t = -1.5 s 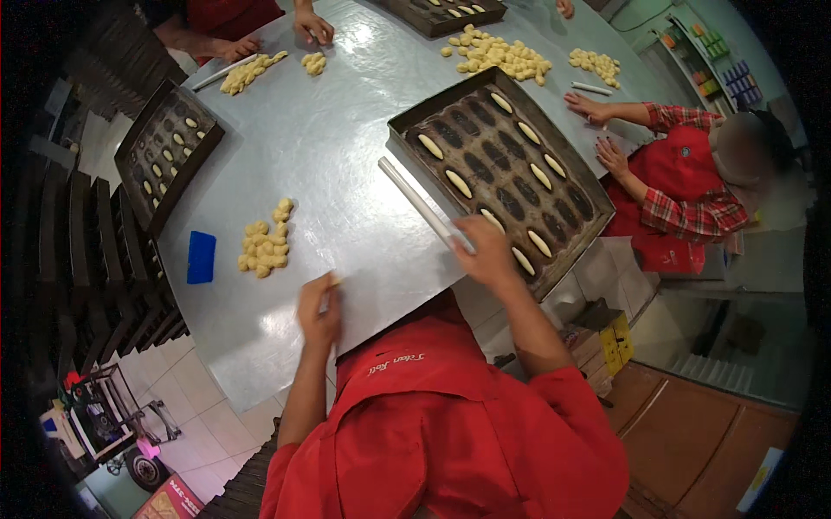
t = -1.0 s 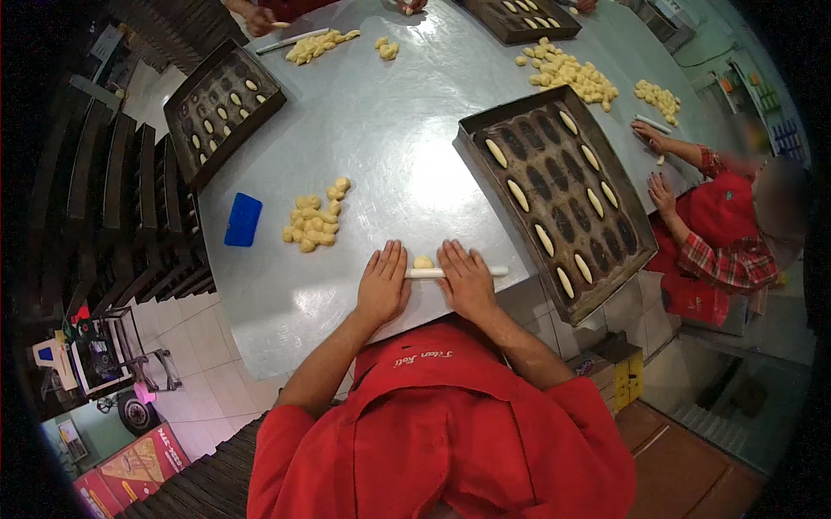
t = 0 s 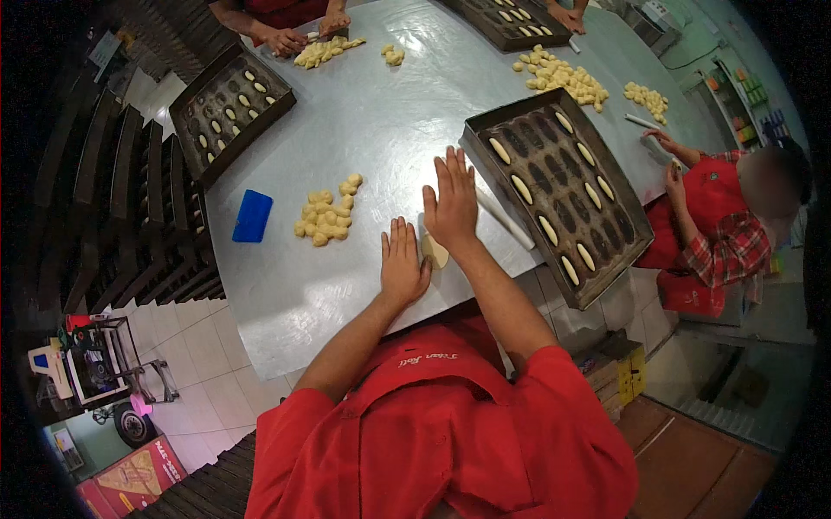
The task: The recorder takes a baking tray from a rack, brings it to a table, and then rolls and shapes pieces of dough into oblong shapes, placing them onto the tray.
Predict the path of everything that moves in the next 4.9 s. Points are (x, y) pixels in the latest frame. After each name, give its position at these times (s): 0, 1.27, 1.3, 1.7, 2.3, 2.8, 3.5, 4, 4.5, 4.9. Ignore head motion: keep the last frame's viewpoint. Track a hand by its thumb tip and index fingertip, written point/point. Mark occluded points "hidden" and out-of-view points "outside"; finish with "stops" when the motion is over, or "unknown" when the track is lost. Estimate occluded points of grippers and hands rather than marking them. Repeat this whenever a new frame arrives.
white rolling pin: (491, 208) (483, 202) (483, 202) (483, 202) (483, 202) (483, 202) (478, 197) (440, 235) (451, 262) (492, 191)
pale dough piece: (435, 250) hidden hidden (428, 242) (624, 237) (597, 240) stops
pale dough piece: hidden hidden hidden (322, 275) (318, 289) (316, 295) (382, 270) (431, 252) (433, 242) (436, 248)
left hand: (425, 257)/(405, 224) (322, 260)/(311, 243) (323, 256)/(312, 241) (321, 281)/(318, 275) (319, 296)/(314, 281) (318, 300)/(311, 286) (431, 264)/(439, 245) (419, 229)/(410, 196) (434, 282)/(419, 240) (440, 293)/(430, 251)
right hand: (426, 190)/(437, 160) (414, 313)/(421, 269) (411, 297)/(418, 252) (436, 232)/(439, 219) (617, 247)/(623, 243) (597, 251)/(601, 245) (473, 217)/(482, 201) (440, 222)/(443, 191) (456, 266)/(454, 248) (444, 273)/(443, 247)

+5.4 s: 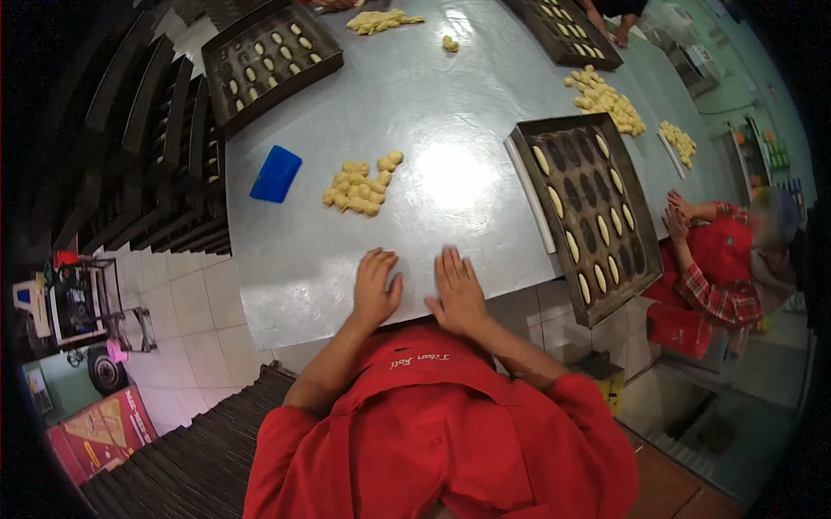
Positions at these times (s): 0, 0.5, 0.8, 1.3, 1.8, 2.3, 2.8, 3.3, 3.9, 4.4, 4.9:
white rolling pin: (531, 195) (531, 195) (531, 195) (531, 195) (531, 195) (531, 195) (513, 201) (467, 232) (491, 210) (530, 194) (530, 194)
pale dough piece: (460, 232) (457, 225) (457, 223) (584, 236) (581, 233) (578, 230) (588, 235) stops
pale dough piece: hidden hidden (352, 207) (402, 243) (442, 252) (440, 253) (460, 252) (454, 247) (465, 241) (451, 238) (438, 236)
left hand: (400, 277)/(398, 258) (370, 222)/(361, 205) (364, 214)/(359, 204) (395, 251)/(399, 237) (436, 258)/(442, 247) (435, 259)/(443, 249) (453, 258)/(463, 242) (446, 219)/(443, 184) (458, 247)/(458, 211) (416, 269)/(426, 249) (360, 208)/(351, 199)
right hand: (428, 294)/(442, 252) (452, 190)/(461, 173) (478, 228)/(480, 221) (594, 254)/(598, 247) (570, 212)/(575, 208) (577, 235)/(582, 229) (507, 224)/(523, 212) (471, 217)/(482, 189) (482, 233)/(486, 211) (449, 228)/(461, 208) (423, 203)/(440, 171)

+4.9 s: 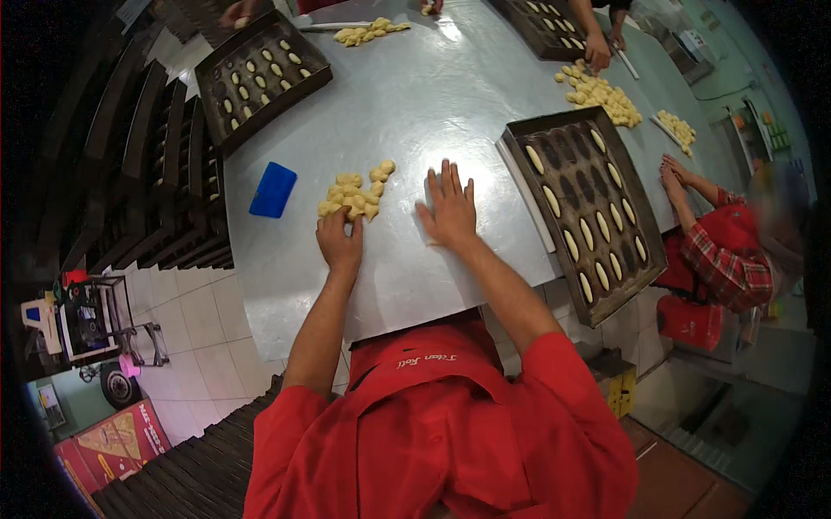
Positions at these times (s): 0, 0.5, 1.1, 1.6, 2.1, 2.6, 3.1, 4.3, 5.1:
white rolling pin: (526, 196) (526, 196) (526, 196) (478, 262) (478, 246) (513, 199) (513, 199) (513, 199) (471, 258)
pale dough piece: (434, 243) (461, 223) (567, 190) stops
pale dough piece: (345, 214) (364, 276) (382, 267) (449, 250) (455, 236) (456, 261) hidden (617, 170) (584, 185)
pale dough piece: hidden hidden hidden hidden hidden hidden hidden (386, 259) (443, 249)
left hand: (356, 219)/(347, 210) (367, 283)/(365, 270) (388, 273)/(386, 260) (432, 271)/(441, 247) (443, 248)/(437, 212) (455, 267)/(452, 229) (404, 269)/(404, 251) (389, 269)/(388, 249) (426, 271)/(439, 245)
right hand: (418, 211)/(433, 177) (473, 224)/(474, 213) (550, 211)/(553, 199) (469, 269)/(470, 247) (469, 246)/(474, 219) (468, 250)/(464, 227) (427, 269)/(437, 231) (602, 177)/(608, 175) (467, 268)/(464, 250)

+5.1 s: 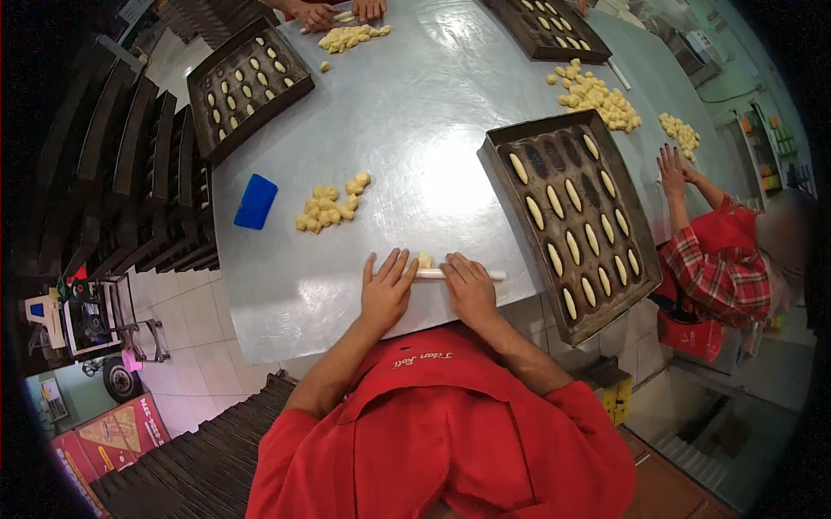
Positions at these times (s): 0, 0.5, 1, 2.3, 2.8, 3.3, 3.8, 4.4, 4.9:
white rolling pin: (444, 274) (437, 258) (487, 207) (487, 207) (487, 207) (493, 200) (438, 253) (437, 260) (442, 262)
pale dough piece: (423, 261) (425, 245) hidden (415, 244) (548, 152) (538, 161) stops
pale dough piece: hidden hidden hidden (321, 277) (321, 273) (405, 262) (425, 260) stops
left hand: (406, 282)/(418, 256) (413, 252)/(407, 217) (426, 257)/(425, 223) (319, 285)/(316, 270) (322, 281)/(319, 264) (400, 271)/(400, 262) (412, 249)/(407, 212) (423, 245)/(409, 209) (420, 283)/(412, 246)
right hand: (448, 280)/(446, 262) (438, 253)/(448, 223) (438, 249)/(440, 224) (429, 246)/(430, 236) (555, 158)/(561, 157) (480, 218)/(486, 206) (440, 243)/(446, 213) (445, 250)/(451, 222) (454, 271)/(453, 252)

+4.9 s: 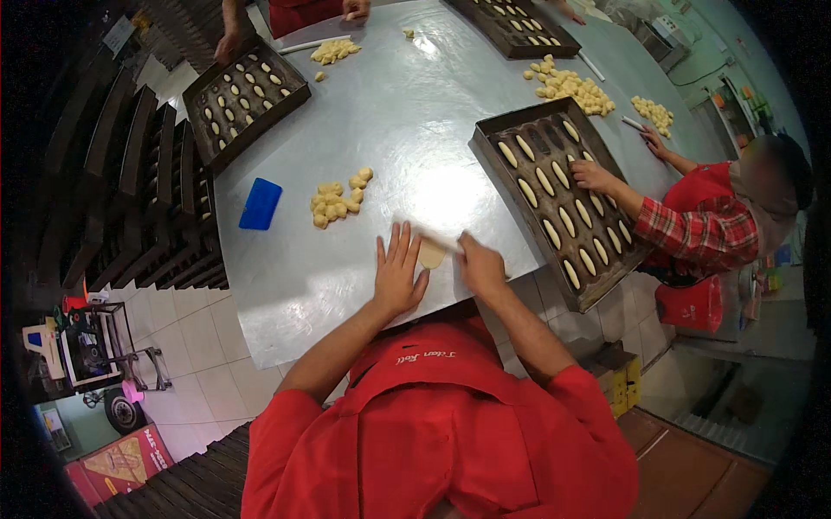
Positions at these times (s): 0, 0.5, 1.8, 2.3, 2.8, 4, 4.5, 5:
white rolling pin: (448, 245) (483, 193) (483, 193) (483, 193) (483, 193) (371, 234) (362, 234) (360, 281)
pale dough piece: (432, 253) (425, 257) (529, 113) (534, 148) (536, 143) stops
left hand: (427, 272)/(417, 235) (421, 302)/(423, 271) (356, 291)/(347, 270) (355, 292)/(345, 271) (355, 290)/(346, 270) (367, 284)/(353, 258) (343, 277)/(332, 272) (329, 317)/(319, 313)
right hand: (458, 258)/(455, 240) (432, 241)/(436, 231) (530, 125)/(540, 121) (538, 148)/(544, 144) (527, 154)/(537, 143) (482, 298)/(483, 290) (542, 304)/(539, 300) (594, 300)/(587, 297)

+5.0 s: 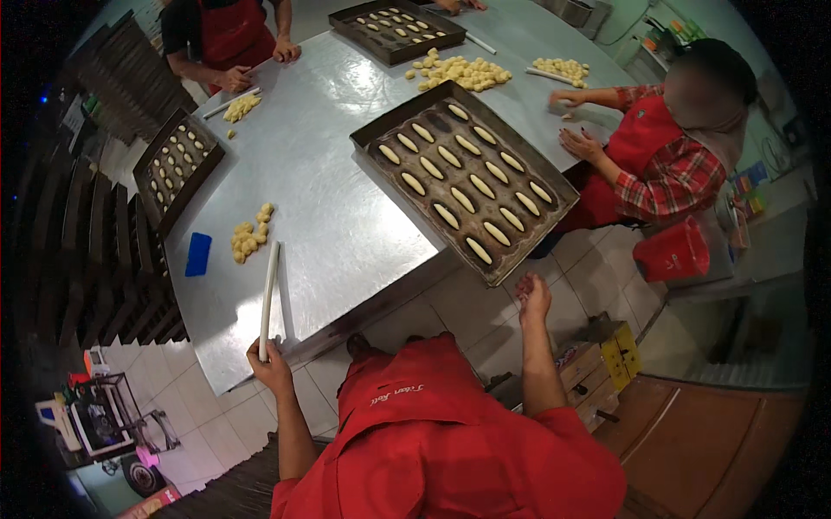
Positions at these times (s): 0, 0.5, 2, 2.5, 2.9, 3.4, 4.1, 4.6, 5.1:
white rolling pin: (269, 301) (253, 390) (362, 443) (352, 440) (350, 446) (343, 461) (337, 471) (247, 459) (239, 419)
dark metal baking tray: (465, 178) (466, 178) (467, 171) (460, 178) (430, 194) (290, 243) (205, 338) (188, 360) (184, 354)
left hand: (266, 342)/(259, 340) (209, 401)/(209, 391) (365, 439)/(368, 443) (356, 434)/(360, 439) (358, 443)/(358, 443) (346, 456)/(349, 456) (331, 463)/(333, 460) (234, 447)/(239, 444) (220, 419)/(219, 421)
right hand: (534, 274)/(526, 272) (539, 244)/(525, 241) (536, 229)/(526, 227) (528, 247)/(522, 235) (525, 282)/(518, 260) (419, 301)/(399, 265) (259, 305)/(246, 303) (218, 295)/(208, 276) (224, 298)/(211, 277)

